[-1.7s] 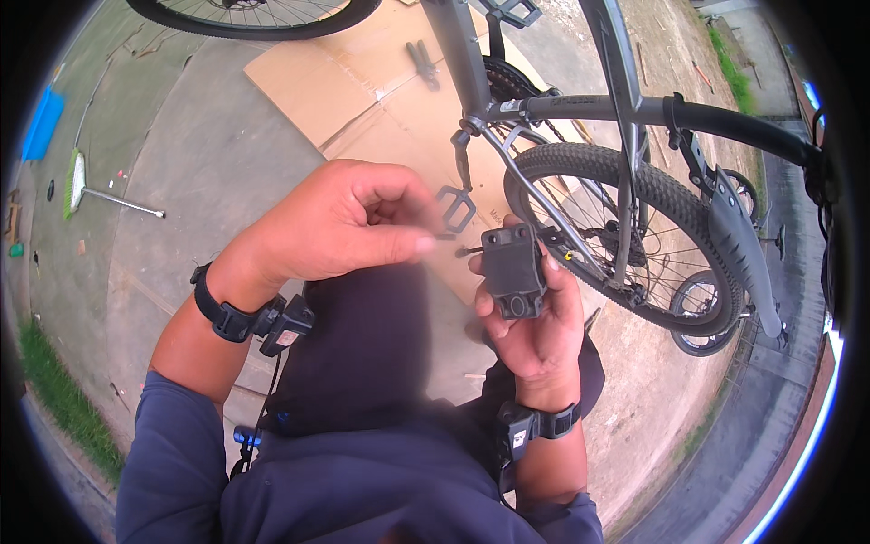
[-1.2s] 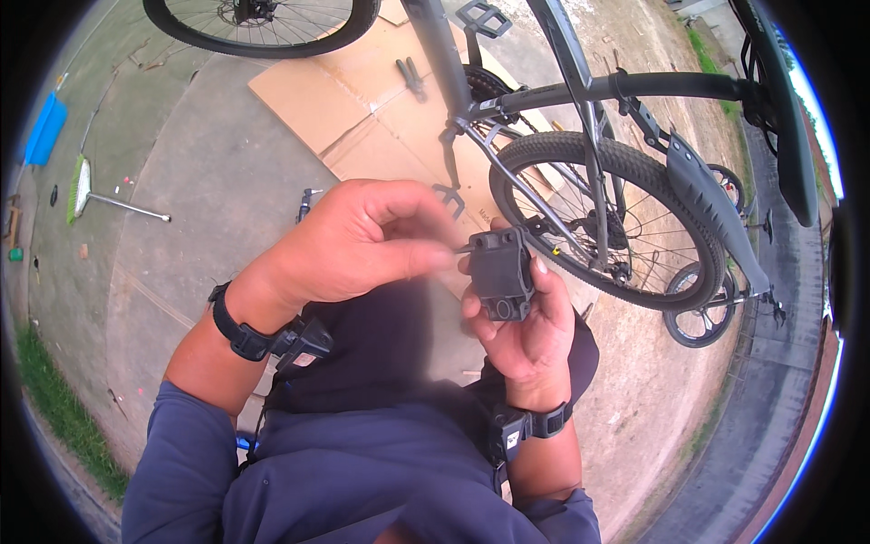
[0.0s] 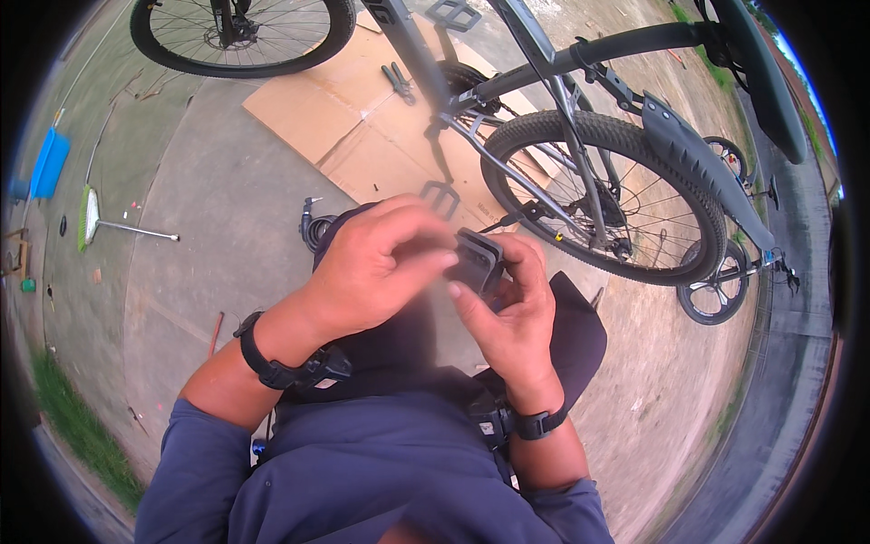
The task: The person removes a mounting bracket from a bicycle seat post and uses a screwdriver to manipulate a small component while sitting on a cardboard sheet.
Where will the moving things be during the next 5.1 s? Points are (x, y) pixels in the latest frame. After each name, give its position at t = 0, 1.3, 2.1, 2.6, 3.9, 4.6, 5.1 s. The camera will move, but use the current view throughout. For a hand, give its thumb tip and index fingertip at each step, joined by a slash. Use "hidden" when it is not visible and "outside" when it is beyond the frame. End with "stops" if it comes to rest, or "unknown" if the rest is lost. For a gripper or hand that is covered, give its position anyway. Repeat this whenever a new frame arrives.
black plastic mounting bracket with red button: (473, 262) (433, 226) (340, 158) (262, 166) (254, 167) (415, 347) (454, 416)
left hand: (445, 257)/(441, 243) (417, 215)/(413, 205) (310, 133)/(318, 117) (243, 145)/(250, 140) (237, 143)/(243, 142) (398, 342)/(409, 303) (443, 428)/(451, 383)
right hand: (449, 287)/(475, 239) (421, 262)/(446, 209) (452, 211)/(449, 210) (477, 206)/(474, 205) (475, 207)/(477, 209) (468, 310)/(466, 290) (475, 391)/(466, 375)

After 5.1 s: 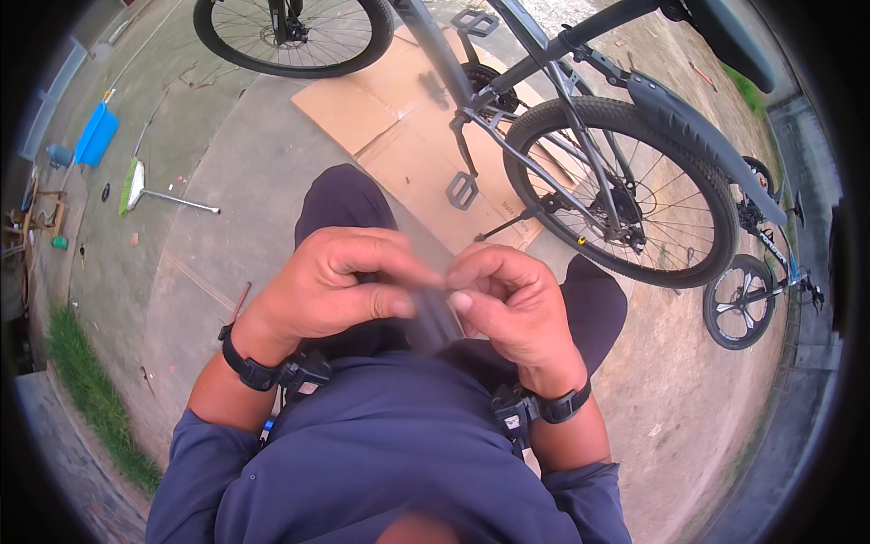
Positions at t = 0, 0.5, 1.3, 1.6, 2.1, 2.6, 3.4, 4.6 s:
black plastic mounting bracket with red button: (432, 321) (431, 333) (417, 330) (417, 327) (421, 328) (421, 321) (423, 323) (437, 324)
left hand: (417, 324)/(432, 284) (415, 323)/(427, 305) (401, 317)/(410, 300) (404, 320)/(404, 297) (404, 322)/(404, 295) (402, 311)/(403, 287) (404, 309)/(408, 289) (423, 308)/(433, 290)
right hand: (457, 302)/(447, 280) (450, 310)/(441, 293) (437, 296)/(424, 294) (431, 305)/(423, 298) (444, 295)/(426, 292) (452, 306)/(431, 278) (444, 307)/(436, 287) (456, 298)/(454, 289)

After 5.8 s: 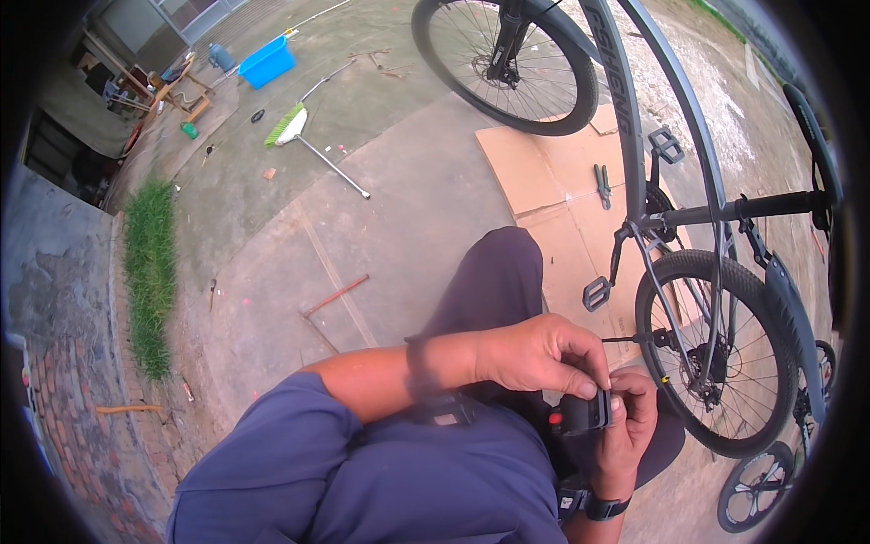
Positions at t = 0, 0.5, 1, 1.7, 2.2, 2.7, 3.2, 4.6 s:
black plastic mounting bracket with red button: (583, 411) (580, 414) (566, 410) (579, 378) (602, 355) (617, 359) stops
left hand: (589, 396)/(602, 388) (585, 401)/(597, 394) (568, 397)/(578, 393) (580, 361)/(590, 353) (560, 225)/(561, 218) (532, 253)/(531, 249) (536, 267)/(540, 267) (615, 349)/(623, 350)
right hand: (610, 394)/(609, 392) (608, 392)/(606, 395) (591, 387)/(587, 400) (588, 396)/(590, 348) (625, 356)/(598, 336) (638, 352)/(608, 349) (637, 360)/(607, 362) (623, 362)/(618, 339)

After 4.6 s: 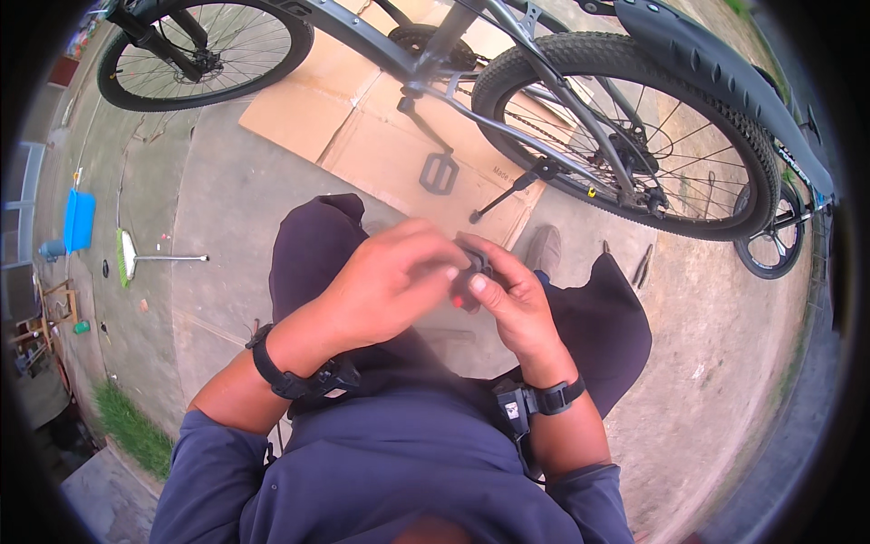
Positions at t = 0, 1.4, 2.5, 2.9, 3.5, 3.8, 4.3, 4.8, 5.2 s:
black plastic mounting bracket with red button: (469, 277) (436, 293) (386, 264) (383, 262) (407, 289) (433, 293) (530, 238) (517, 250) (511, 248)
left hand: (445, 276)/(458, 268) (409, 295)/(419, 273) (381, 275)/(381, 252) (376, 273)/(378, 251) (394, 286)/(400, 267) (405, 282)/(418, 260) (495, 211)/(512, 191) (491, 228)/(508, 206) (484, 226)/(500, 204)
right hand: (473, 277)/(460, 239) (466, 249)/(454, 256) (485, 216)/(498, 215) (485, 221)/(495, 213) (457, 208)/(458, 202) (465, 225)/(459, 218) (545, 209)/(541, 198) (519, 216)/(516, 202) (512, 215)/(509, 201)

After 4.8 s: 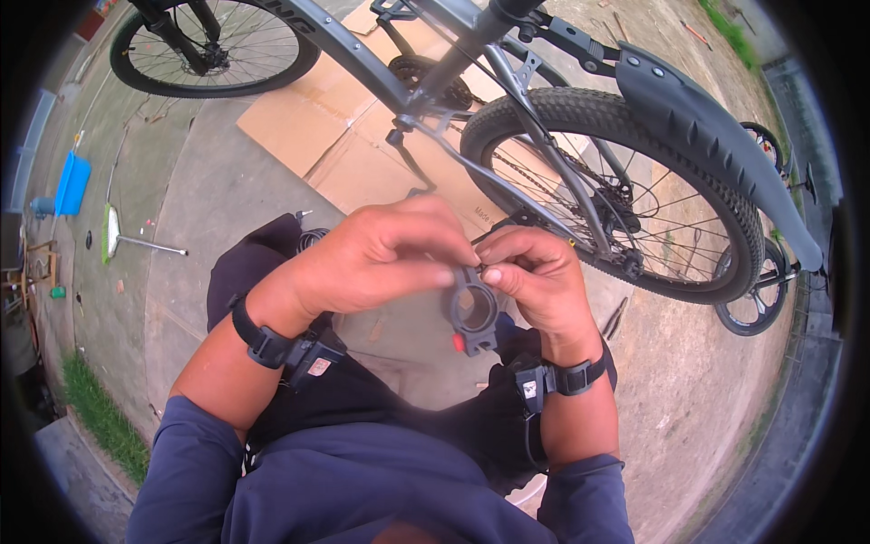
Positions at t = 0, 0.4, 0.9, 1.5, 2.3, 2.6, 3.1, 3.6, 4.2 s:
black plastic mounting bracket with red button: (473, 309) (467, 306) (465, 306) (459, 301) (455, 299) (452, 294) stops
left hand: (449, 285)/(469, 266) (442, 282)/(461, 262) (442, 281)/(460, 264) (436, 275)/(456, 261) (429, 272)/(453, 261) (425, 272)/(450, 259) unknown
right hand: (481, 274)/(480, 260) (474, 272)/(473, 258) (476, 270)/(470, 261) (471, 269)/(467, 260) (465, 265)/(463, 264) (463, 264)/(461, 256) (462, 260)/(456, 257) (477, 260)/(458, 253) (479, 263)/(456, 253)

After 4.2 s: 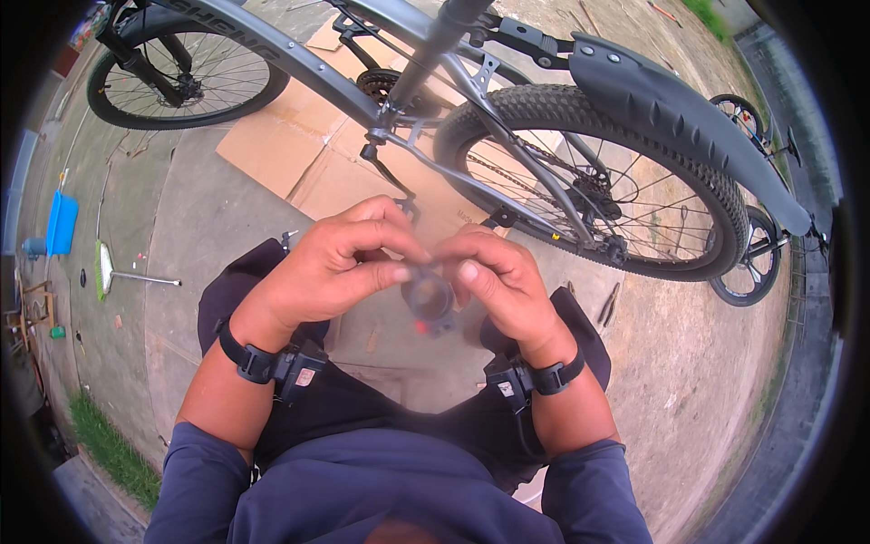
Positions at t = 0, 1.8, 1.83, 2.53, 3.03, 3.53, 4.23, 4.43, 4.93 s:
black plastic mounting bracket with red button: (428, 296) (432, 305) (432, 305) (431, 306) (431, 306) (435, 305) (427, 265) (437, 248) (450, 238)
left hand: (401, 277)/(421, 262) (406, 286)/(428, 273) (406, 287)/(428, 274) (407, 286)/(427, 274) (410, 285)/(425, 273) (410, 284)/(418, 274) (407, 257)/(406, 241) (409, 248)/(414, 216) (417, 262)/(424, 214)
right hand: (455, 269)/(434, 261) (441, 277)/(438, 271) (441, 279)/(439, 272) (440, 280)/(437, 277) (442, 279)/(441, 274) (441, 270)/(438, 272) (434, 279)/(425, 233) (433, 278)/(439, 219) (440, 261)/(454, 212)

